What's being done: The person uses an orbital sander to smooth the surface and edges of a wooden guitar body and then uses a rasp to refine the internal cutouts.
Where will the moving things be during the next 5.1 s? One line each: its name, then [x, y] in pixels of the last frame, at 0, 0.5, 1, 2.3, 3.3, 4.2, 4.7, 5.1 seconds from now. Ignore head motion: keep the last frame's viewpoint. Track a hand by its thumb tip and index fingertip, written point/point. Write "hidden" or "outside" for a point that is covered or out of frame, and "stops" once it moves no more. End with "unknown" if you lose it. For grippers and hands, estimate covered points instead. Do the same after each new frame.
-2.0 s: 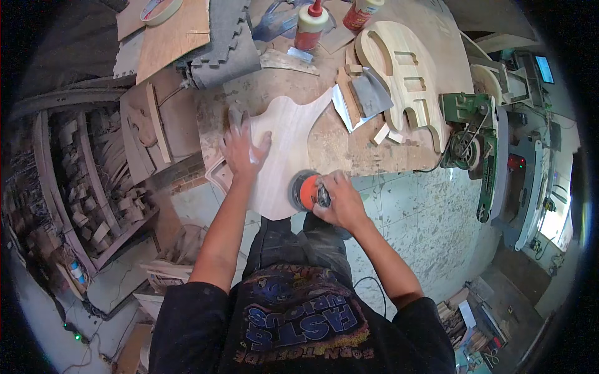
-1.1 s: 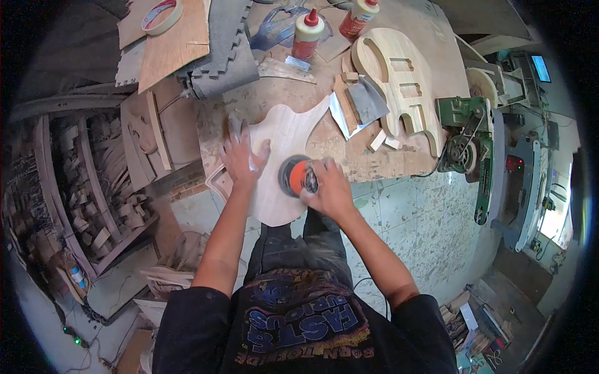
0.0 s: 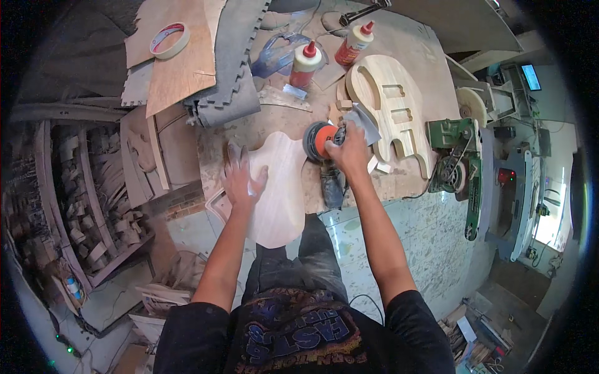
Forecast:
orange orbital sander: [326, 141] [327, 138] [330, 133] [327, 143] [323, 144] [315, 147] [359, 122] [395, 176]
left hand: [264, 169]/[243, 148] [264, 168]/[244, 146] [265, 167]/[243, 146] [265, 168]/[245, 148] [264, 167]/[243, 147] [264, 167]/[243, 145] [295, 158]/[283, 132] [309, 132]/[296, 132]
right hand: [328, 146]/[344, 125] [332, 141]/[348, 123] [333, 133]/[349, 113] [325, 152]/[338, 128] [320, 155]/[332, 132] [316, 159]/[326, 134] [361, 129]/[378, 111] [403, 188]/[419, 172]

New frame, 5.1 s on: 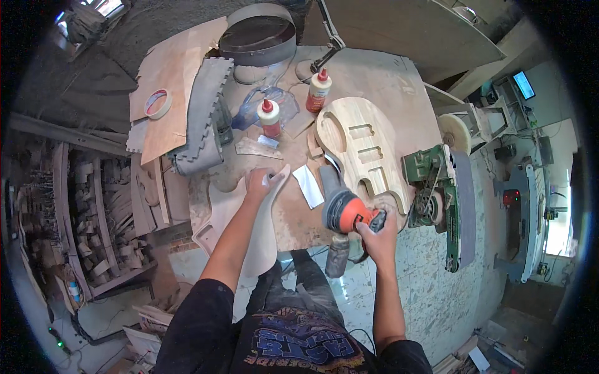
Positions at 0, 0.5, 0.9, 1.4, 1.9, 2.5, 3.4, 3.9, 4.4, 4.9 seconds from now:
orange orbital sander: [352, 214] [351, 234] [339, 246] [334, 255] [324, 254] [274, 255] [272, 232] [274, 206] [281, 185] [268, 187]
left hand: [283, 177]/[274, 178] [267, 200]/[266, 182] [279, 186]/[269, 180] [293, 168]/[276, 168] [292, 172]/[274, 168] [243, 205]/[229, 188] [239, 201]/[231, 187] [239, 201]/[233, 188] [238, 203]/[232, 191] [222, 202]/[220, 190]
right hand: [361, 224]/[377, 208] [361, 244]/[376, 229] [348, 256]/[364, 240] [341, 264]/[358, 250] [330, 262]/[347, 245] [279, 263]/[286, 242] [277, 236]/[287, 216] [277, 207]/[292, 192] [281, 181]/[297, 170] [269, 193]/[276, 170]

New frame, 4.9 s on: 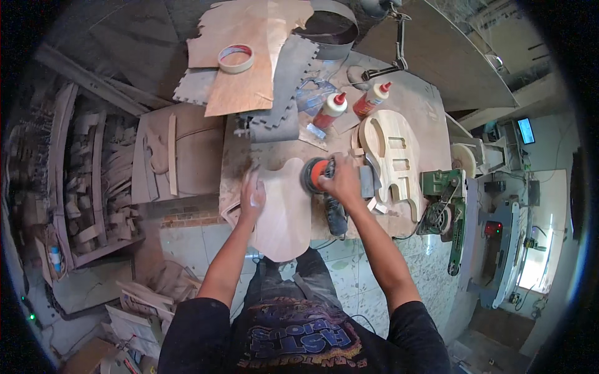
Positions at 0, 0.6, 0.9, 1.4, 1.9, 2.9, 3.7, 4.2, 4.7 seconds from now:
orange orbital sander: [320, 175] [268, 217] [265, 203] [276, 192] [290, 171] [256, 181] [265, 239] [282, 227] [282, 236]
pale wooden guitar body: [280, 208] [275, 203] [273, 211] [273, 211] [275, 207] [272, 211] [282, 201] [281, 201] [291, 194]
left hand: [260, 181]/[259, 168] [235, 209]/[227, 201] [236, 208]/[229, 201] [237, 207]/[231, 202] [236, 208]/[230, 203] [239, 206]/[231, 201] [239, 204]/[230, 200] [221, 218]/[238, 210] [258, 238]/[242, 219]
right hand: [321, 181]/[330, 160] [273, 229]/[270, 208] [268, 214]/[268, 191] [274, 203]/[277, 182] [290, 172]/[296, 151] [256, 189]/[257, 167] [272, 253]/[265, 237] [289, 240]/[286, 216] [291, 252]/[284, 228]

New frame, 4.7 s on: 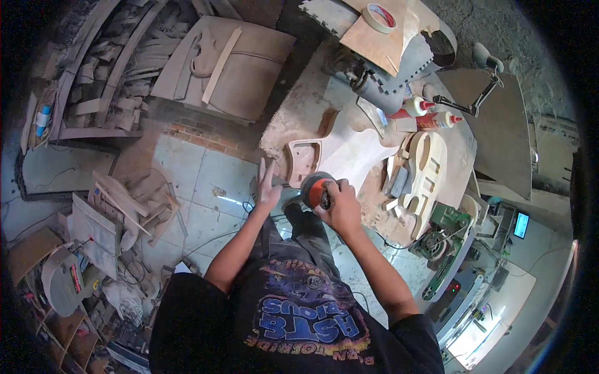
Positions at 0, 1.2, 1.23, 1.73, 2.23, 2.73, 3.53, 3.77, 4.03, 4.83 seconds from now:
orange orbital sander: [319, 192] [305, 143] [308, 141] [349, 144] [356, 156] [401, 166] [400, 220] [406, 218] [414, 219] [408, 224]
pale wooden guitar body: [333, 157] [329, 167] [329, 167] [328, 169] [326, 163] [317, 154] [334, 154] [355, 160] [357, 182] [377, 193]
left hand: [278, 183]/[272, 157] [293, 199]/[290, 178] [294, 198]/[290, 178] [293, 188]/[286, 178] [293, 174]/[277, 172] [280, 166]/[265, 162] [313, 203]/[332, 193] [315, 204]/[337, 175] [309, 208]/[322, 170] [350, 204]/[369, 174]
right hand: [319, 211]/[326, 185] [303, 151]/[313, 126] [306, 149]/[316, 125] [350, 152]/[363, 133] [352, 162]/[366, 143] [408, 172]/[421, 166] [403, 227]/[415, 220] [409, 226]/[421, 218] [416, 228]/[429, 218] [409, 232]/[422, 221]

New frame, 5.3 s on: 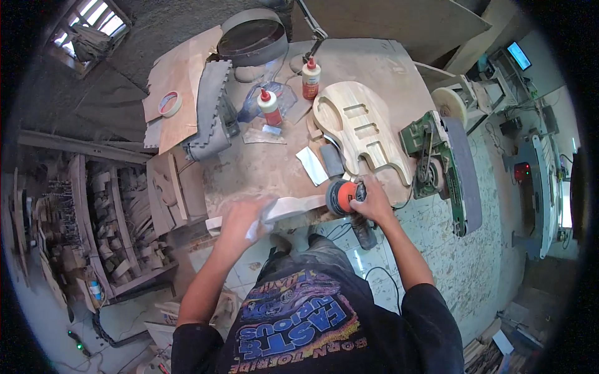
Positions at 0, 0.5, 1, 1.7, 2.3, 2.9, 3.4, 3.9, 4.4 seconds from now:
orange orbital sander: [346, 197] [339, 197] [267, 210] [256, 216] [256, 221] [245, 224] [262, 223] [326, 206] [317, 206]
pale wooden guitar body: [279, 210] [258, 212] [256, 214] [258, 213] [256, 213] [252, 212] [260, 211] stops
left hand: [269, 228]/[273, 199] [268, 225]/[248, 203] [273, 219]/[251, 208] [267, 217]/[258, 202] [266, 216]/[257, 205] [265, 216]/[255, 203] [265, 216]/[255, 202] [271, 216]/[257, 202] [249, 201]/[250, 204]
right hand: [355, 202]/[359, 179] [357, 204]/[359, 175] [292, 218]/[270, 183] [279, 230]/[253, 196] [284, 237]/[260, 204] [277, 239]/[248, 204] [288, 240]/[263, 206] [348, 213]/[335, 181] [341, 212]/[335, 183]

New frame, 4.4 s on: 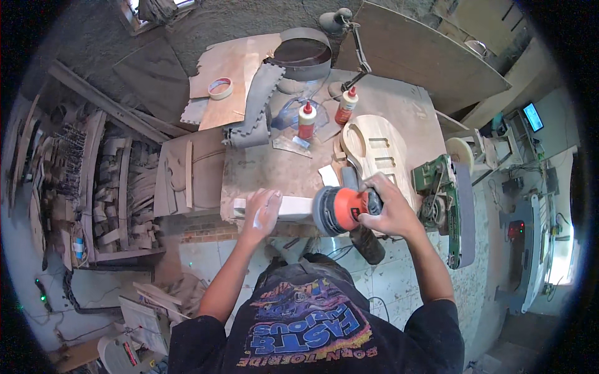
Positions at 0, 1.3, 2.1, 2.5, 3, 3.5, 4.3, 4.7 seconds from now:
orange orbital sander: [344, 209] [345, 216] [341, 224] [342, 229] [338, 228] [340, 236] [338, 226] [343, 228]
left hand: [278, 195]/[276, 199] [273, 188]/[275, 198] [269, 183]/[268, 197] [271, 185]/[265, 199] [266, 183]/[262, 199] [265, 185]/[259, 201] [266, 185]/[267, 199] [267, 185]/[268, 201]
right hand: [364, 218]/[364, 191] [359, 226]/[364, 205] [353, 232]/[359, 214] [354, 237]/[359, 219] [351, 236]/[355, 222] [345, 244]/[351, 230] [348, 233]/[357, 219] [349, 234]/[359, 220]

